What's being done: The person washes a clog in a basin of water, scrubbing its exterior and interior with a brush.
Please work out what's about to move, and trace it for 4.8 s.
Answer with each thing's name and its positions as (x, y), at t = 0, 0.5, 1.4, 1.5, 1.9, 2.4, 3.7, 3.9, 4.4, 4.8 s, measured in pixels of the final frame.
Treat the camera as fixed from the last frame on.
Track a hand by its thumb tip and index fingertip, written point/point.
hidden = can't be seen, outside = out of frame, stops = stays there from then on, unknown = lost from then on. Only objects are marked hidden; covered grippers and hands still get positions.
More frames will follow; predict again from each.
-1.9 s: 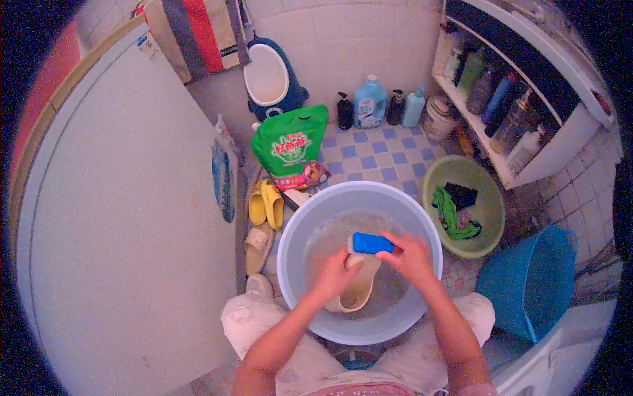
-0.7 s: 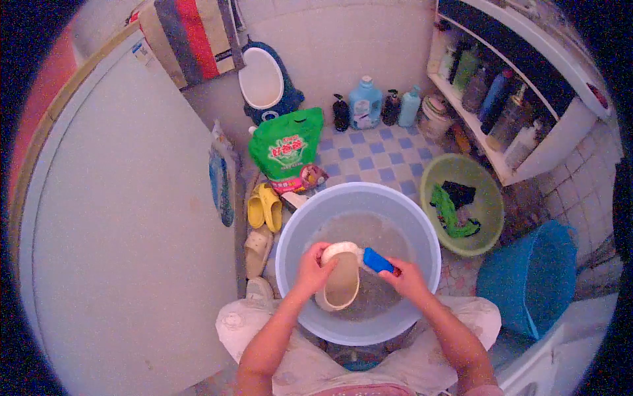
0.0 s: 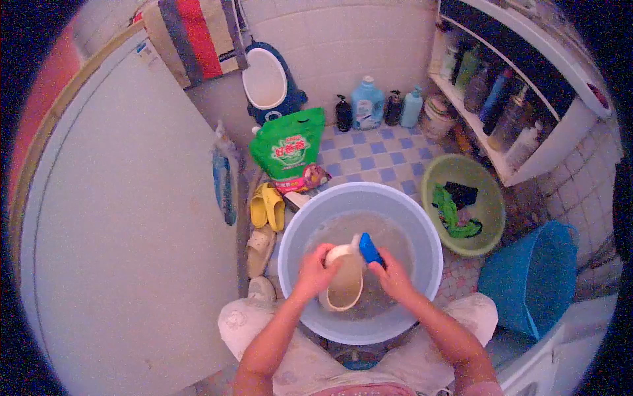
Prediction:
cream clog: (342, 279) (346, 282) (356, 285) (356, 286) (359, 287) (355, 286) (354, 284) (345, 279) (337, 280) (338, 278)
blue scrub brush: (371, 251) (372, 245) (374, 246) (369, 247) (368, 248) (370, 252) (372, 249) (387, 252) (385, 253) (378, 264)
left hand: (338, 263)/(334, 249) (342, 265)/(339, 252) (357, 267)/(351, 253) (357, 268)/(351, 253) (358, 272)/(354, 257) (357, 268)/(352, 254) (355, 264)/(348, 249) (344, 264)/(338, 250) (334, 262)/(327, 247) (332, 263)/(327, 246)
right hand: (368, 266)/(373, 253) (371, 260)/(378, 244) (378, 261)/(383, 236) (375, 261)/(378, 234) (375, 261)/(379, 233) (374, 266)/(377, 238) (374, 265)/(378, 238) (386, 267)/(389, 243) (387, 267)/(393, 245) (393, 276)/(389, 265)

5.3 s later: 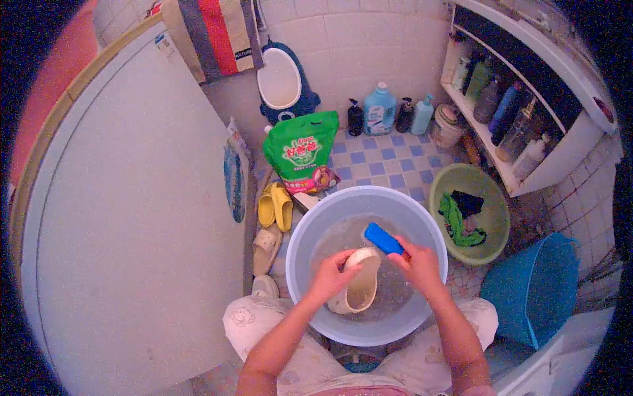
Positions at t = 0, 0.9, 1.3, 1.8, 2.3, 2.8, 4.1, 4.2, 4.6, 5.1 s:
blue scrub brush: (385, 241) (392, 243) (400, 239) (391, 244) (382, 249) (380, 253) (384, 249) (392, 248) stops
left hand: (360, 266)/(357, 253) (367, 267)/(362, 251) (367, 267)/(359, 252) (369, 268)/(356, 243) (375, 267)/(361, 250) (371, 268)/(354, 243) (367, 270)/(364, 254) stops
right hand: (389, 257)/(395, 238) (398, 256)/(401, 234) (403, 249)/(409, 231) (398, 254)/(405, 233) (390, 257)/(397, 234) (388, 263)/(394, 240) stops

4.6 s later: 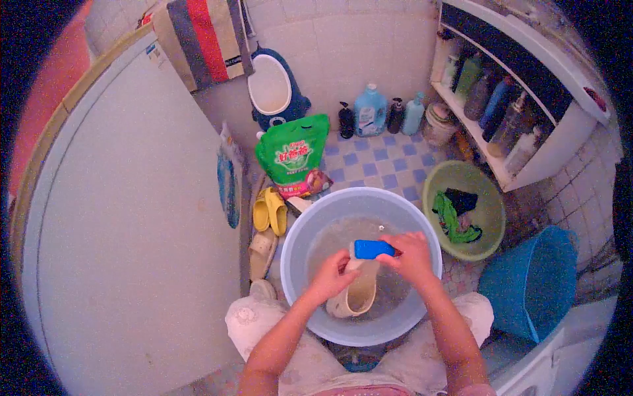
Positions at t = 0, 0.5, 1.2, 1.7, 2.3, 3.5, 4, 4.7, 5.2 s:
cream clog: (358, 288) (356, 285) (349, 282) (328, 276) (334, 281) (337, 282) (338, 283) (348, 286) (356, 291)
blue scrub brush: (375, 249) (380, 250) (377, 254) (387, 253) (353, 250) (359, 257) (367, 258) (367, 251) (369, 253)
left hand: (357, 272)/(355, 257) (353, 270)/(350, 255) (341, 267)/(338, 252) (309, 258)/(314, 234) (330, 259)/(328, 245) (334, 258)/(330, 245) (336, 262)/(333, 249) (347, 262)/(341, 250) (360, 273)/(357, 260)
right hand: (377, 261)/(382, 240) (380, 261)/(386, 242) (378, 265)/(382, 253) (394, 264)/(399, 250) (363, 266)/(366, 248) (367, 272)/(369, 247) (375, 274)/(376, 249) (373, 269)/(376, 244) (380, 267)/(379, 239)

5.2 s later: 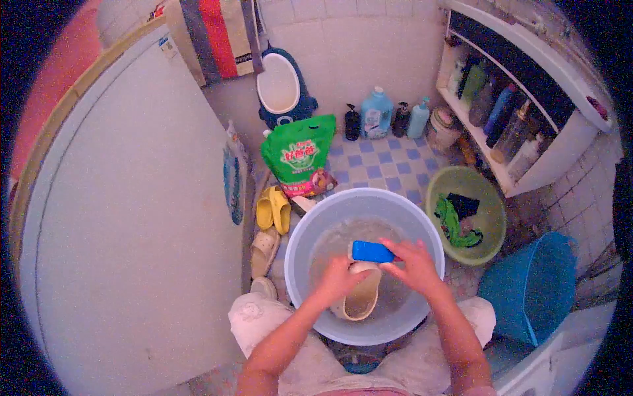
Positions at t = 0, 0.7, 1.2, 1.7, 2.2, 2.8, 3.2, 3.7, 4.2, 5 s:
cream clog: (360, 291) (348, 287) (347, 286) (348, 287) (352, 290) (358, 290) (359, 289) (360, 286) (360, 287) (351, 288)
left hand: (365, 272)/(362, 260) (355, 268)/(350, 257) (352, 266)/(345, 254) (353, 268)/(346, 257) (357, 269)/(352, 258) (367, 273)/(361, 261) (360, 268)/(354, 255) (366, 268)/(361, 253) (364, 267)/(359, 255) (351, 264)/(348, 251)
right hand: (385, 268)/(385, 239) (390, 272)/(390, 246) (387, 275)/(386, 249) (389, 277)/(387, 251) (385, 275)/(384, 250) (379, 270)/(379, 241) (377, 271)/(381, 240) (378, 263)/(385, 233) (382, 264)/(389, 235) (377, 274)/(378, 251)

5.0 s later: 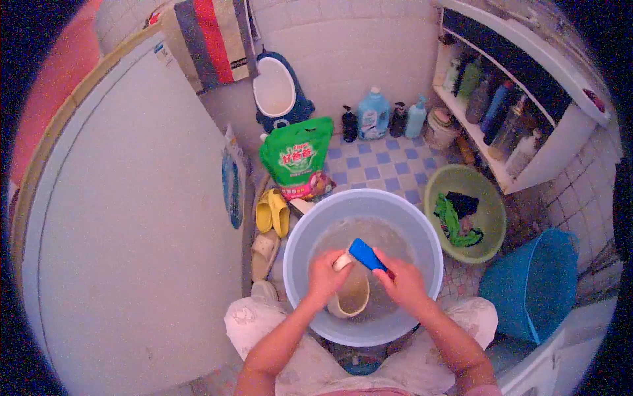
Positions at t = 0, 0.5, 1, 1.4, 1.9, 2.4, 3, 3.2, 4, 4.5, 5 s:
left hand: (350, 265)/(346, 252) (349, 266)/(344, 252) (349, 265)/(345, 253) (344, 262)/(339, 249) (350, 261)/(341, 249) (350, 260)/(342, 249) (357, 267)/(350, 257) (354, 267)/(347, 256) (346, 264)/(340, 255) (342, 266)/(337, 252) (362, 272)/(354, 259)
right hand: (375, 274)/(375, 251) (370, 278)/(372, 252) (372, 277)/(375, 253) (374, 280)/(375, 255) (375, 278)/(376, 254) (376, 283)/(377, 257) (373, 276)/(375, 250) (375, 272)/(378, 246) (367, 277)/(369, 251) (388, 278)/(385, 262) (374, 268)/(375, 242)

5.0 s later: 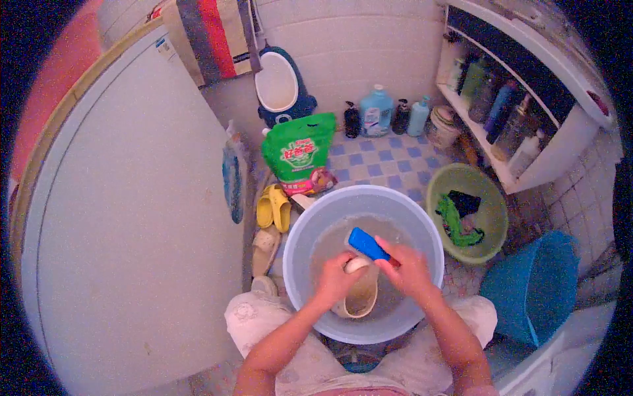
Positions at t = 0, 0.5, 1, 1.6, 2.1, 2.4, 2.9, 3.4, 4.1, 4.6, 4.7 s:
blue scrub brush: (370, 246) (374, 245) (378, 246) (372, 265) (375, 258) (378, 248) (376, 254) (376, 258) (371, 255) (373, 248) (375, 252)
left hand: (365, 268)/(357, 255) (364, 264)/(358, 252) (362, 264)/(356, 251) (353, 262)/(346, 250) (356, 261)/(350, 250) (357, 263)/(351, 253) (355, 260)/(349, 250) (350, 258)/(343, 249) (362, 269)/(353, 258) (359, 267)/(354, 256) (357, 265)/(351, 253)
right hand: (377, 265)/(378, 239) (380, 266)/(381, 240) (383, 265)/(386, 238) (379, 283)/(381, 256) (380, 279)/(383, 253) (383, 267)/(387, 242) (380, 272)/(385, 245) (382, 275)/(385, 251) (378, 275)/(380, 247) stops

